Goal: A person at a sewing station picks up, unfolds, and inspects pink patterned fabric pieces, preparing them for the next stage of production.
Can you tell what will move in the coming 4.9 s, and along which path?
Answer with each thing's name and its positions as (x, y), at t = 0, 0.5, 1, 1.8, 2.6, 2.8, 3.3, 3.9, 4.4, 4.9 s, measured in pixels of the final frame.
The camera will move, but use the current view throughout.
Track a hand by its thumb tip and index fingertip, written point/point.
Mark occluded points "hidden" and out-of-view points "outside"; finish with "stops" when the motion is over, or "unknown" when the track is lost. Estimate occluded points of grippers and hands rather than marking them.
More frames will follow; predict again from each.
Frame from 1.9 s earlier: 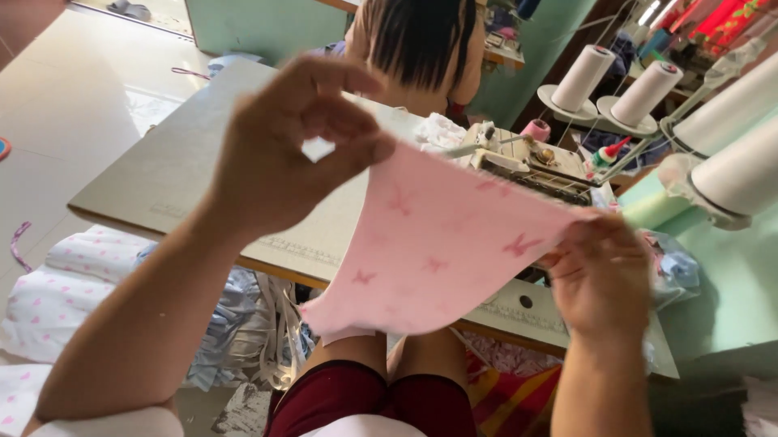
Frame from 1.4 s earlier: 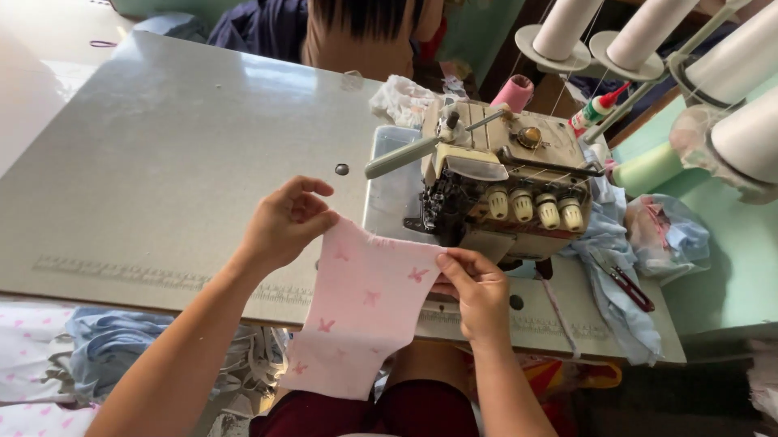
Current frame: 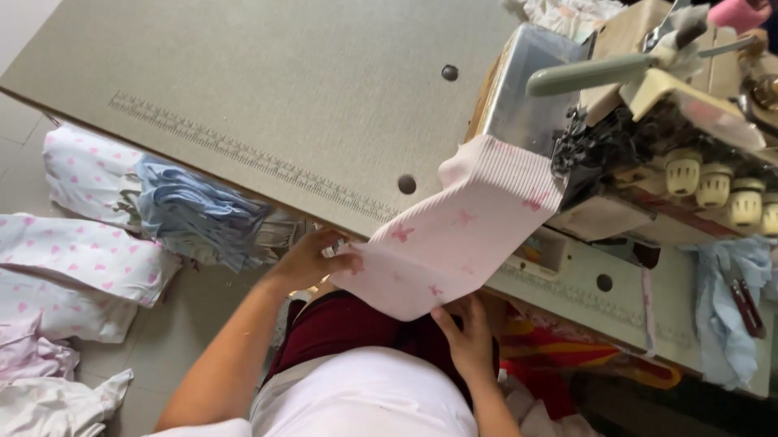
pink ribbed bow-print fabric piece: (450, 233) (456, 265) (445, 278) (483, 204) (482, 192) (468, 224) (450, 306) (446, 319) (459, 318) (481, 284)
left hand: (359, 259)/(355, 251) (345, 294)/(345, 283) (319, 323)/(318, 314) (371, 221)/(372, 206) (391, 282)/(387, 256) (383, 290)/(377, 290) (384, 402)/(395, 403) outside/(378, 427) (394, 351)/(415, 344) (414, 310)/(406, 255)
right hand: (439, 308)/(451, 286) (454, 369)/(454, 354) (449, 417)/(444, 401) (504, 311)/(500, 301) (419, 319)/(416, 314) (422, 369)/(422, 353) outside/(420, 426) outside outside outside

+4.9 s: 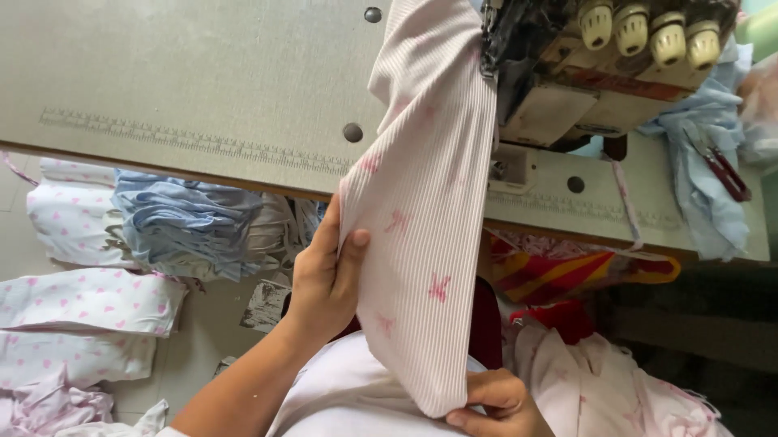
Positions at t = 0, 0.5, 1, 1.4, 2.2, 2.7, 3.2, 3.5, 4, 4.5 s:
pink ribbed bow-print fabric piece: (425, 200) (442, 112) (441, 38) (398, 35) (387, 151) outside (710, 370) (536, 285) (494, 206) (424, 167)
left hand: (358, 238)/(339, 187) (385, 136)/(433, 92) (408, 7)/outside (347, 1)/outside (367, 85)/(348, 62) outside/(609, 429) (633, 401)/(641, 353) (535, 263)/(531, 256) (327, 122)/(306, 135) (443, 113)/(470, 54)
right hand: (449, 417)/(438, 396) (456, 274)/(467, 228) (482, 153)/(485, 123) (484, 115)/(489, 79) (474, 300)/(438, 262) outside (663, 417)/(680, 436) (551, 306)/(562, 299) (669, 253)/(687, 238) (484, 172)/(493, 118)

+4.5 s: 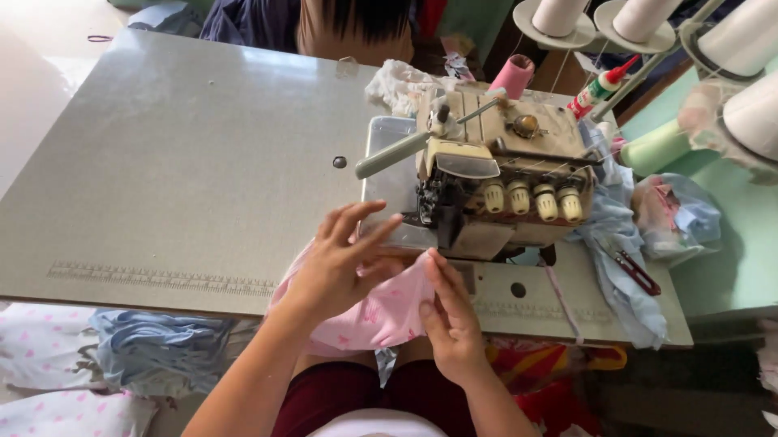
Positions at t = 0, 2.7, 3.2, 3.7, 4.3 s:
pink ribbed bow-print fabric piece: (377, 310) hidden hidden hidden (348, 278)
pink ribbed bow-print fabric piece: hidden (228, 418) (243, 412) (219, 414) (41, 363)
left hand: (388, 266)/(401, 231) (244, 387)/(244, 394) (260, 386)/(263, 400) (238, 383)/(241, 393) (42, 395)/(40, 354)

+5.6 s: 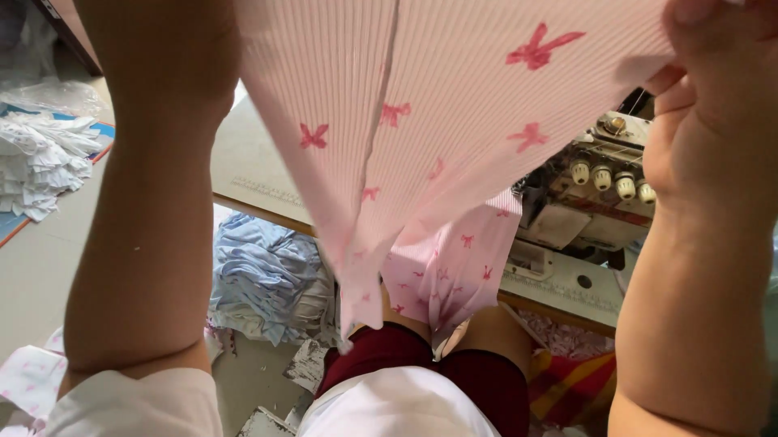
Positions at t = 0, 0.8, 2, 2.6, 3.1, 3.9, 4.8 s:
pink ribbed bow-print fabric piece: (456, 261) (456, 261) (456, 261) (456, 261) (456, 261) (391, 232) (397, 224)
pink ribbed bow-print fabric piece: (407, 121) (357, 340) (463, 248) (439, 198) (449, 235) (465, 243) (474, 234)
left hand: (436, 78)/(429, 53) (136, 295)/(138, 305) (452, 224)/(444, 228) (501, 257)/(527, 169) (491, 227)/(497, 213) (506, 168)/(501, 169) (500, 157)/(500, 160)
right hand: (672, 0)/outside (618, 401)/(606, 399) (483, 260)/(483, 239) (500, 216)/(493, 216) (475, 252)/(480, 238) (493, 271)/(503, 259) (501, 268)/(503, 272)

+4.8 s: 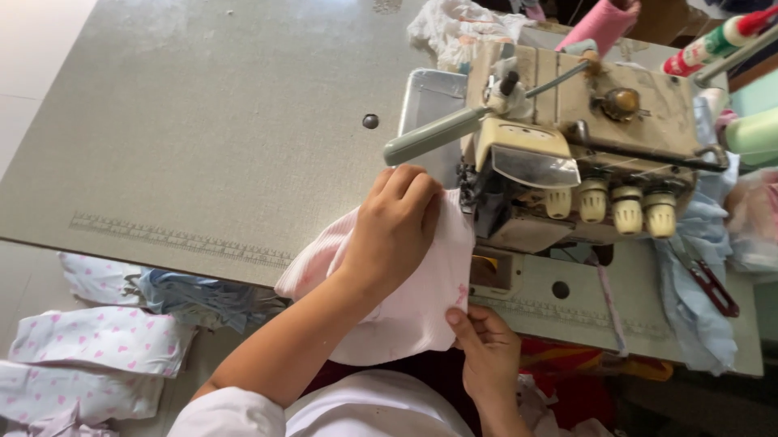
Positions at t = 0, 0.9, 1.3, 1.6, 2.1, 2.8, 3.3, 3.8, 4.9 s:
pink ribbed bow-print fabric piece: (310, 265) (319, 268) (320, 261) (318, 259) (344, 231) (328, 266) (350, 260) (375, 254) (433, 277)
pink ribbed bow-print fabric piece: (407, 291) (390, 263) (389, 267) (388, 242) (360, 227) (396, 314) outside (279, 399) (370, 318)
left hand: (432, 190)/(432, 195) (403, 373)/(414, 365) (409, 363)/(417, 350) (389, 316)/(409, 300) (424, 218)/(437, 198) (390, 303)/(391, 260) outside (263, 158)/(232, 99) (436, 258)/(446, 251)
right hand: (453, 313)/(458, 309) (433, 368)/(427, 356) (440, 395)/(444, 413) (448, 362)/(446, 363) (470, 246)/(465, 261) (480, 302)/(467, 298) outside/(498, 356) (500, 288)/(499, 283) (376, 366)/(368, 350)

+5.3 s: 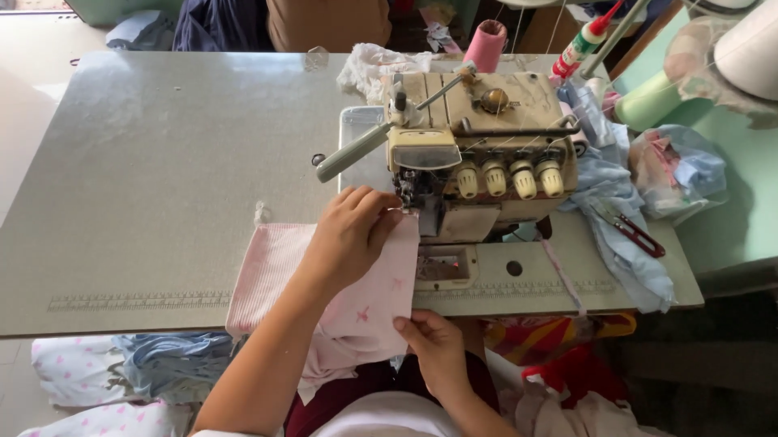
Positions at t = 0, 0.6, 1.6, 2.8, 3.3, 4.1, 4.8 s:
pink ribbed bow-print fabric piece: (359, 297) (361, 295) (343, 268) (318, 300) (404, 423) (412, 375) outside
left hand: (396, 217)/(394, 208) (382, 191)/(380, 193) (362, 331)/(375, 316) (402, 306)/(389, 263) (162, 436)/outside outside/(425, 396) unknown
right hand: (398, 324)/(399, 321) (417, 314)/(419, 323) (428, 367)/(432, 362) (443, 241)/(441, 243) (584, 383)/(574, 385) (475, 284)/(452, 280) (459, 263)/(451, 257)

